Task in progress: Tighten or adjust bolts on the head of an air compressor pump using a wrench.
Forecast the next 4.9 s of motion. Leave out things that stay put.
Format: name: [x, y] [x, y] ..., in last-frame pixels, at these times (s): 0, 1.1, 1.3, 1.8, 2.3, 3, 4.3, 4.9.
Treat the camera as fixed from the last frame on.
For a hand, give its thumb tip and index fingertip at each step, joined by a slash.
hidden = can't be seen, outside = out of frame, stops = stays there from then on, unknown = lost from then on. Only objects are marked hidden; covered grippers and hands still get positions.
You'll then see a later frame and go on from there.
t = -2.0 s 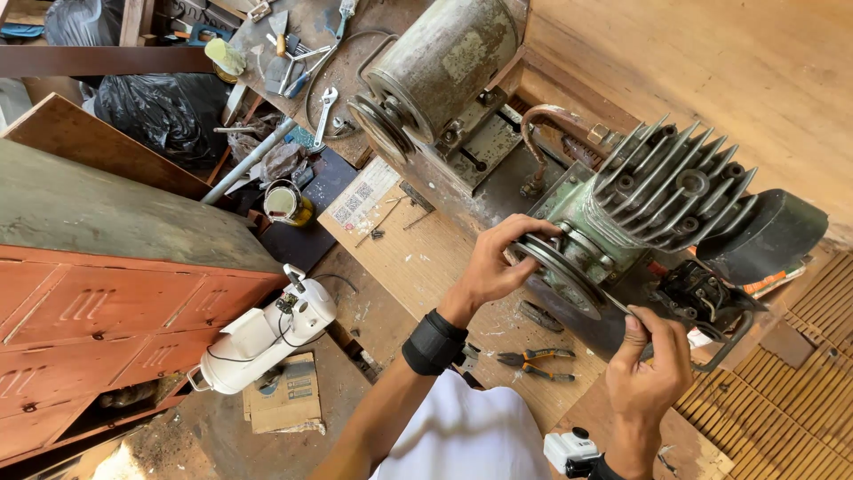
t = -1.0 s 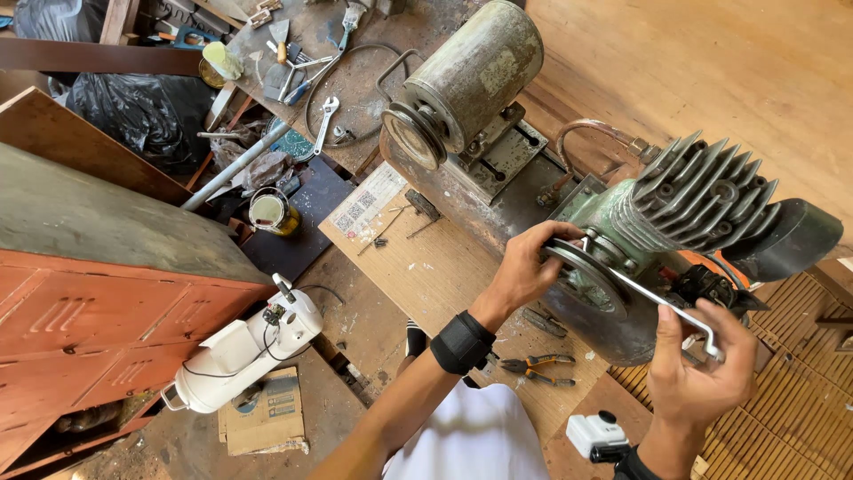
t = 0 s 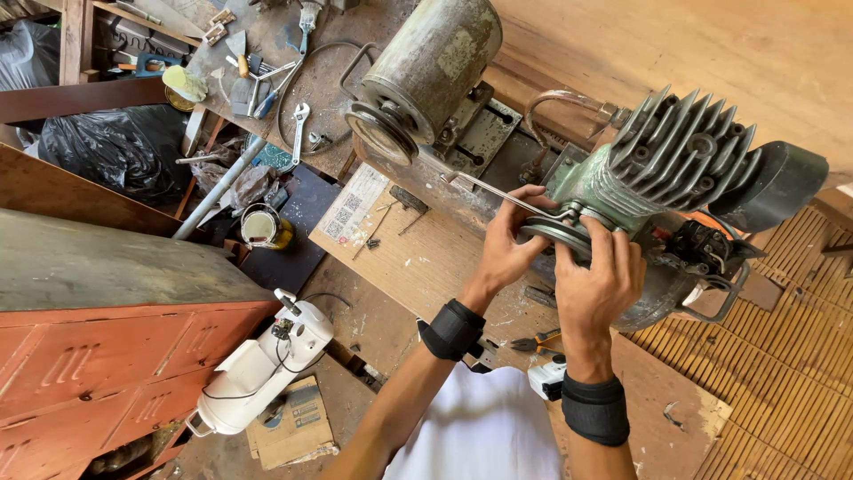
silver offset ring wrench: [504, 196] [513, 212] [510, 207] [577, 218] [599, 234] [632, 267] [608, 228] [603, 212]
left hand: [552, 236]/[542, 188] [494, 201]/[513, 207] [490, 194]/[510, 202] [572, 214]/[571, 211] [611, 254]/[613, 230] [561, 229]/[571, 202] [565, 226]/[531, 188] [561, 224]/[554, 196]
right hand: [561, 236]/[585, 217] [573, 224]/[592, 218] [567, 237]/[592, 219] [591, 254]/[658, 231] [622, 258]/[625, 236] [674, 286]/[669, 278] [582, 261]/[625, 210] [588, 219]/[591, 218]

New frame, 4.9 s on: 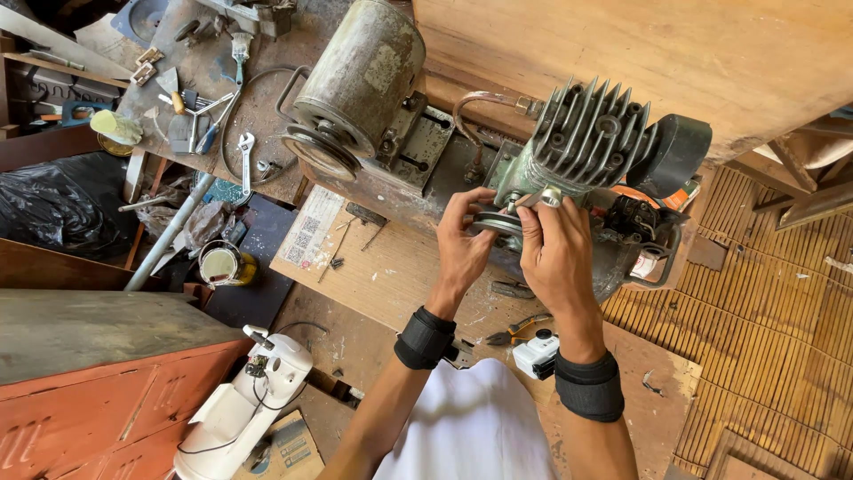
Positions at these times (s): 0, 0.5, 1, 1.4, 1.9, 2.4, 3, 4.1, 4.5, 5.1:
silver offset ring wrench: [533, 200] [434, 194] [452, 203] [462, 211] [464, 212] [445, 201] [565, 229] [578, 245] [570, 250] [511, 204]
left hand: [503, 217]/[491, 192] [501, 220]/[462, 182] [485, 234]/[478, 190] [447, 196]/[461, 203] [449, 201]/[464, 217] [450, 195]/[468, 203] [557, 239]/[560, 214] [509, 210]/[507, 193] [505, 210]/[502, 196] [500, 215]/[495, 199]
right hand: [520, 209]/[524, 207] [495, 209]/[498, 199] [515, 241]/[523, 204] [512, 232]/[527, 208] [511, 233]/[523, 209] [535, 244]/[551, 210] [598, 238]/[608, 228] [615, 262]/[619, 254] [600, 266]/[605, 258] [503, 220]/[531, 177]

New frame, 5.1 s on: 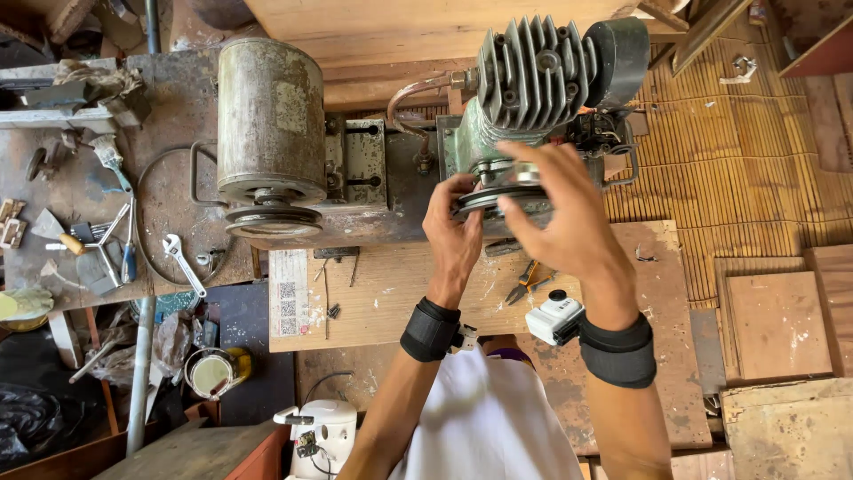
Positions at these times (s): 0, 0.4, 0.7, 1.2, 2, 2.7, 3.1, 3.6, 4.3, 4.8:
silver offset ring wrench: [509, 175] [439, 185] [415, 201] [420, 202] [434, 201] [545, 174] [577, 176] [570, 170] [559, 179] [573, 172]
left hand: [483, 189]/[471, 177] [476, 203]/[475, 171] [477, 204]/[470, 183] [410, 200]/[432, 193] [412, 203]/[429, 199] [542, 178]/[534, 165] [593, 196]/[581, 157] [496, 197]/[493, 163] [490, 196]/[496, 163] [489, 180]/[484, 170]
right hand: [508, 193]/[518, 141] [495, 205]/[500, 174] [488, 199]/[496, 176] [487, 185]/[491, 172] [498, 194]/[507, 174] [590, 183]/[622, 117] [608, 168]/[606, 160] [625, 167]/[617, 162] [593, 176]/[586, 172] [599, 170]/[611, 146]

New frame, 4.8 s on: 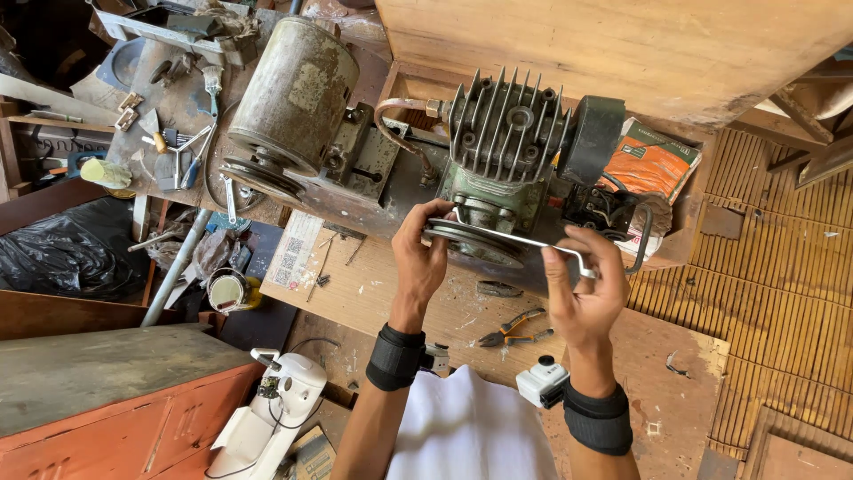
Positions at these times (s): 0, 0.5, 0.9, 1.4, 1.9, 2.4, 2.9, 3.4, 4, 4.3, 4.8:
silver offset ring wrench: [525, 240] [452, 209] [431, 203] [383, 206] [401, 214] [414, 212] [416, 211] [387, 187] [498, 228] [514, 228] [523, 240]
left hand: [450, 216]/[449, 205] [446, 224]/[444, 201] [445, 226]/[438, 207] [443, 239]/[445, 209] [386, 210]/[413, 204] [402, 209]/[425, 208] [406, 209]/[429, 210] [390, 194]/[419, 196] [490, 232]/[486, 211] [492, 244]/[483, 212] [448, 237]/[444, 204]
right hand: [553, 249]/[575, 229] [430, 245]/[451, 197] [451, 235]/[453, 204] [453, 232]/[457, 211] [456, 224]/[462, 201] [454, 225]/[462, 203] [451, 229]/[457, 203] [453, 238]/[457, 204] [515, 242]/[545, 205] [540, 233]/[545, 227] [551, 244]/[553, 239]

